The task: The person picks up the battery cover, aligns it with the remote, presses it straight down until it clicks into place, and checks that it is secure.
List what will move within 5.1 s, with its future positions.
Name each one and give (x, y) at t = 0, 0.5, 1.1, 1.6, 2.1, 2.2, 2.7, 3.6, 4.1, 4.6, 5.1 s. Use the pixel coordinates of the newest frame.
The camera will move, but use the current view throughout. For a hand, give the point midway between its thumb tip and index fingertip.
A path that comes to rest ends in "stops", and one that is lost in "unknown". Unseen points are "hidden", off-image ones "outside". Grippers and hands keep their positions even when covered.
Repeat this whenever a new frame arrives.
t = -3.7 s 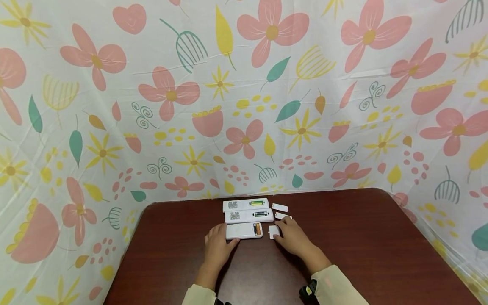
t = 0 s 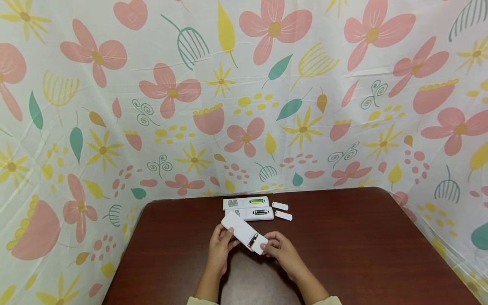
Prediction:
left hand: (240, 227) (240, 227) (241, 227) (243, 227) (245, 228) (245, 228) (249, 230) (254, 233) stops
right hand: (270, 242) (269, 242) (269, 243) (268, 246) (267, 247) (266, 247) (265, 249) stops

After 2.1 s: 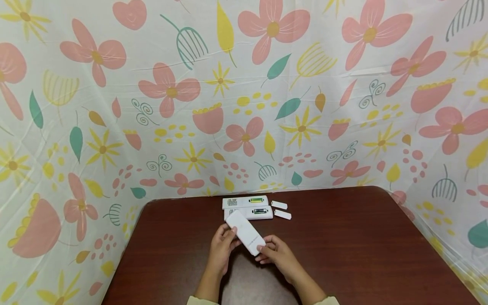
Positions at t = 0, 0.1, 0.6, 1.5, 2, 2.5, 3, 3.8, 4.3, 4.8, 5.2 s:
square white battery cover: (256, 246) (256, 246) (254, 245) (254, 246) (255, 246) (254, 246) (254, 245) (254, 245) (252, 245) (248, 248) (245, 250)
left hand: (244, 226) (244, 226) (248, 229) (253, 232) (254, 232) (254, 233) (255, 234) (256, 233) (252, 233) (251, 236) (248, 239)
right hand: (266, 246) (266, 246) (264, 247) (261, 247) (262, 249) (261, 248) (261, 248) (262, 247) (264, 241) (260, 237) (258, 239)

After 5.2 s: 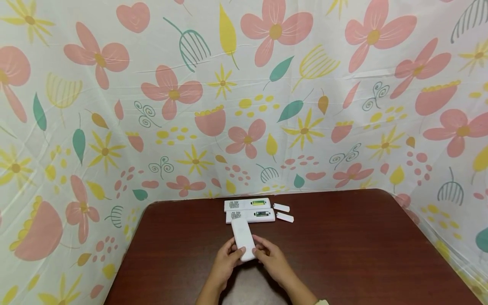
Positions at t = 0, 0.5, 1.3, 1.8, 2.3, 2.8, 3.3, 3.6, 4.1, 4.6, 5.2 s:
short white remote: (243, 239) (241, 243) (241, 249) stops
square white battery cover: (247, 253) (244, 256) (242, 263) stops
left hand: (250, 241) (246, 242) (245, 250) (245, 249) (245, 250) (244, 250) (243, 251) (242, 250) (240, 249) (238, 240) (240, 230)
right hand: (260, 242) (258, 246) (256, 253) (256, 255) (256, 256) (256, 256) (256, 255) (257, 254) (258, 252) (259, 251) (269, 239)

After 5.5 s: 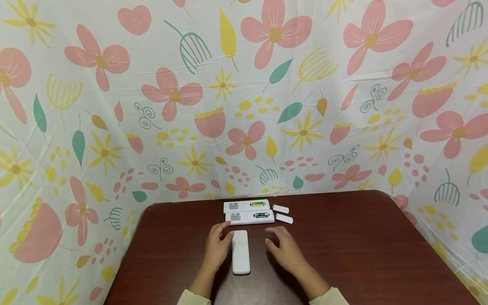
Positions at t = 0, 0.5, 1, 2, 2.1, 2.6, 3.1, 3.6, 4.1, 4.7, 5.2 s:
right hand: (274, 235) (282, 226) (288, 221) (294, 219) stops

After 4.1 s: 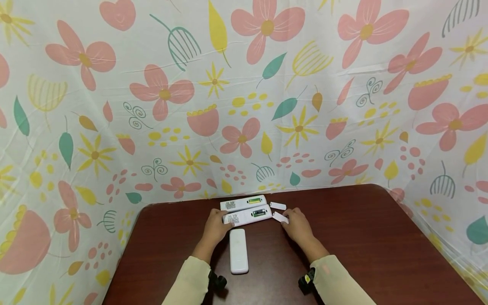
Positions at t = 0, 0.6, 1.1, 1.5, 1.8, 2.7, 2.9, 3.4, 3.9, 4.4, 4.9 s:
long white remote: (247, 216) (247, 216) (246, 216) (245, 215) (245, 214) (251, 223) (250, 225) (249, 225) (247, 228) stops
narrow white battery cover: (281, 218) (281, 219) (282, 218) (280, 217) (278, 216) (272, 219) (270, 224) (268, 230) (266, 236) (264, 240) (261, 244)
left hand: (239, 218) (239, 217) (239, 217) (238, 214) (237, 213) (241, 215) (240, 214) (239, 209) (241, 218) (249, 227) (250, 229)
right hand: (291, 220) (292, 220) (291, 220) (290, 220) (287, 219) (281, 222) (279, 226) (276, 234) (275, 238) (273, 243) (271, 247)

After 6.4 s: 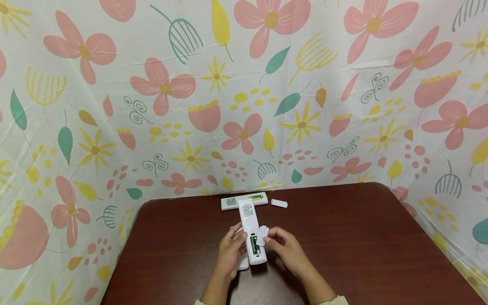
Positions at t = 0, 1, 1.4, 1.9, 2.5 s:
narrow white battery cover: (262, 236) (258, 244) (258, 246) stops

